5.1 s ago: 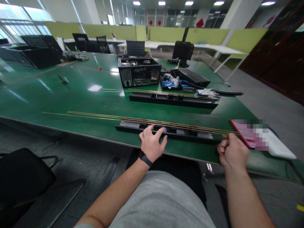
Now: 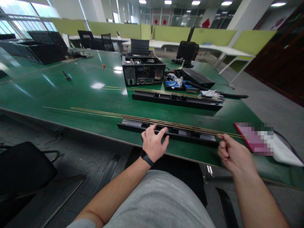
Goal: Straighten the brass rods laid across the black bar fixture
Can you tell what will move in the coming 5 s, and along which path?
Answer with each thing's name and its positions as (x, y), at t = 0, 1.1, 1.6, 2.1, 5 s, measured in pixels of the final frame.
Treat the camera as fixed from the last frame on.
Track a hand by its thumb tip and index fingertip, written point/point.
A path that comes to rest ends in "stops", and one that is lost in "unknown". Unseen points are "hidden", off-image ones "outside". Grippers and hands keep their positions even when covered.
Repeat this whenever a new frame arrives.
thin brass rod: (148, 122) hidden hidden (163, 125) (150, 123)

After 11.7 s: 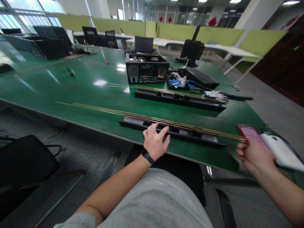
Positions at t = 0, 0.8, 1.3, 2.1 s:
thin brass rod: (161, 124) (154, 122) (148, 120) (154, 105)
long black bar fixture: (171, 132) (171, 132) (169, 129) (172, 111)
left hand: (168, 135)/(167, 127) (167, 134)/(167, 126) (165, 133)/(168, 126) (167, 111)/(170, 108)
right hand: (241, 141)/(243, 139) (242, 138)/(236, 136) (239, 136)/(235, 134) (227, 114)/(225, 112)

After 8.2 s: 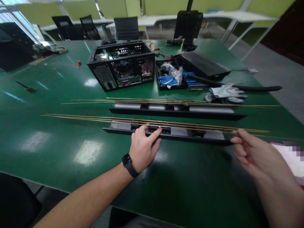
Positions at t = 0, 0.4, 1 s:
thin brass rod: (169, 126) (164, 126) (148, 125)
right hand: (236, 130)/(236, 134) (238, 133)/(238, 134) (218, 128)/(216, 134)

